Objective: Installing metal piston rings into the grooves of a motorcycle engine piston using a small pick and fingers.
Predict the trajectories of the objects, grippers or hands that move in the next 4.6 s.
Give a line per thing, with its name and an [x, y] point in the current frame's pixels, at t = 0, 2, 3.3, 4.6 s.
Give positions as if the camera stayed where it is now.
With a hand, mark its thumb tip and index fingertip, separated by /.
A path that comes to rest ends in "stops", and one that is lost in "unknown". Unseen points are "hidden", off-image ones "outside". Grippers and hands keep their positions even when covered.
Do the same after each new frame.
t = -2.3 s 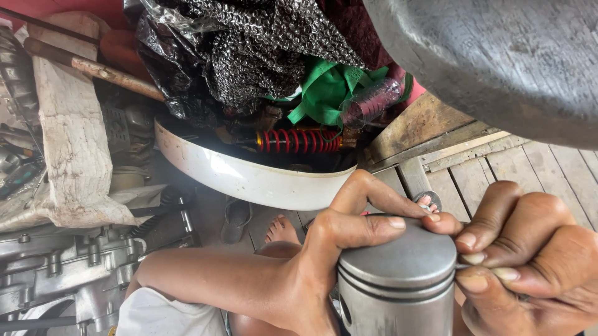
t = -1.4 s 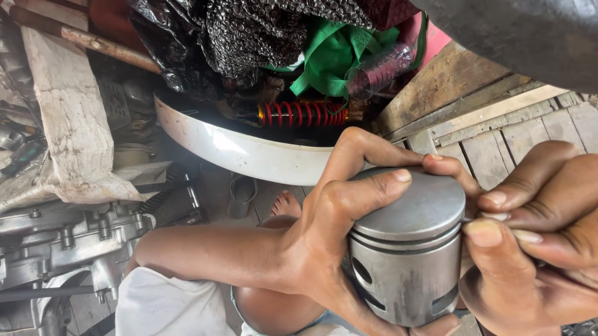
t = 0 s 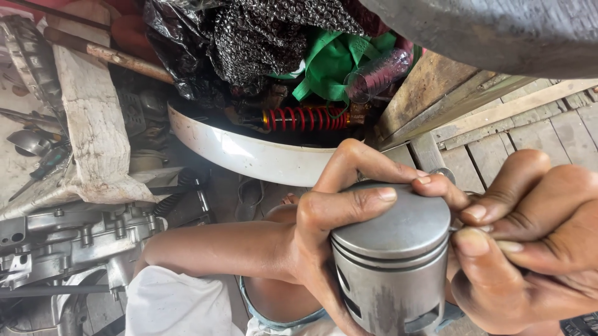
silver metal piston: [391, 261] [380, 256] [430, 224] [417, 218]
left hand: outside/[378, 201] [408, 307]/[371, 183] [458, 269]/[449, 162] [439, 241]/[423, 175]
right hand: [483, 235]/[504, 253] [502, 224]/[514, 257] [481, 250]/[540, 278] [469, 223]/[474, 213]

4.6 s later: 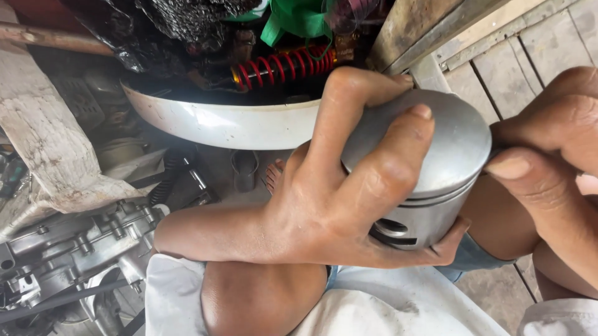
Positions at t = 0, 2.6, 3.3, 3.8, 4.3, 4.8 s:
silver metal piston: [425, 173] [395, 182] [375, 219] [347, 244] [341, 268] [345, 266]
left hand: [458, 196]/[429, 111] [445, 201]/[408, 124] [428, 266]/[381, 141] [393, 308]/[341, 145] outside/[364, 165] outside/[360, 174]

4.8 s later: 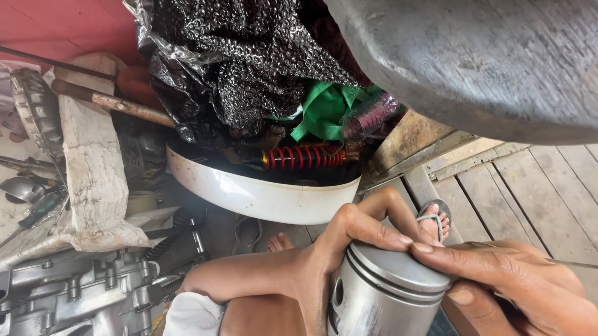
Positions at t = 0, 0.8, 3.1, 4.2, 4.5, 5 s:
thin metal piston ring: hidden hidden hidden [461, 306] [446, 286] [454, 278]
left hand: outside/[399, 242] [395, 324]/[408, 235] outside/[395, 234] outside/[400, 244] outside/[403, 243] [423, 330]/[404, 240]
right hand: [446, 286]/[430, 249] [451, 277]/[438, 241] [462, 281]/[450, 239] [467, 300]/[489, 302] [457, 282]/[463, 277] [459, 277]/[464, 287]

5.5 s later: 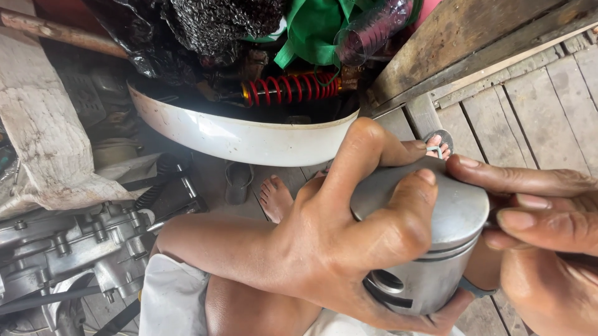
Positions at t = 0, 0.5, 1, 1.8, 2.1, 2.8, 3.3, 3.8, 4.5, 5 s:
silver metal piston: [425, 241] [434, 214] [437, 201] [424, 211] [428, 241] [436, 215] [430, 257] [424, 282] [434, 263] [431, 207]
thin metal piston ring: [491, 226] hidden hidden [477, 214] [489, 212] [485, 223] [547, 260] [545, 279] [537, 268] [471, 169]
left hand: [457, 269]/[438, 200] [421, 154]/[428, 190] [405, 163]/[419, 158] [455, 215]/[435, 171] [483, 273]/[436, 165] [453, 201]/[434, 173] [466, 296]/[448, 180] [456, 283]/[447, 224] [436, 300]/[445, 220] [409, 293]/[424, 136]
right hand: [504, 238]/[510, 226] [502, 233]/[517, 228] [484, 229]/[507, 224] [479, 213]/[493, 208] [496, 215]/[517, 214] [492, 219]/[478, 178] [542, 268]/[577, 245] [561, 272]/[575, 268] [557, 261]/[577, 250] [489, 184]/[507, 187]

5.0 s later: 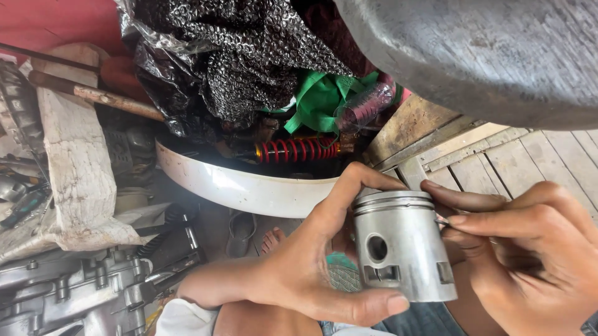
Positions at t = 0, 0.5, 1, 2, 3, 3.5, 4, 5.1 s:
silver metal piston: [404, 246] [409, 243] [404, 229] [398, 268] [399, 275] [405, 258] [406, 242] [402, 269]
thin metal piston ring: [442, 221] [460, 219] [447, 209] [460, 251] [459, 260] [457, 259] [465, 269] [469, 258]
left hand: [389, 309]/[399, 196] [405, 300]/[399, 171] [400, 302]/[387, 184] [412, 330]/[416, 214] [413, 334]/[419, 227] [420, 319]/[417, 215] [431, 288]/[423, 217] [423, 332]/[408, 219]
right hand: [457, 234]/[468, 237] [464, 216]/[489, 225] [448, 209]/[474, 220] [462, 241]/[487, 246] [459, 254]/[487, 252] [453, 247]/[483, 253] [461, 264]/[476, 256] [475, 267]/[488, 259]

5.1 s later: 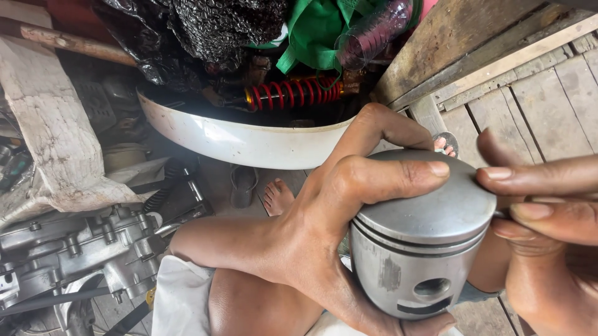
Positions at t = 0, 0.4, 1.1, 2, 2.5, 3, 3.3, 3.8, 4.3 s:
silver metal piston: [420, 235] [420, 205] [410, 156] [395, 265] [386, 281] [406, 294] [433, 269] [424, 241] [404, 229]
thin metal piston ring: [501, 215] [499, 195] [453, 185] [513, 203] [546, 213] [518, 204] [558, 229] [489, 253] [442, 254]
left hand: [444, 308]/[435, 169] [456, 249]/[450, 170] [440, 195]/[428, 118] outside/[408, 177] outside/[395, 194] [391, 331]/[425, 198] [447, 329]/[452, 172] [460, 321]/[456, 182] [440, 286]/[441, 187]
right hand: [508, 224]/[528, 216] [502, 196]/[525, 187] [464, 175]/[482, 145] [501, 188]/[508, 186] [587, 233]/outside [539, 202]/[545, 171] [571, 234]/[574, 226] [505, 261]/[511, 251] [456, 265]/[468, 246]

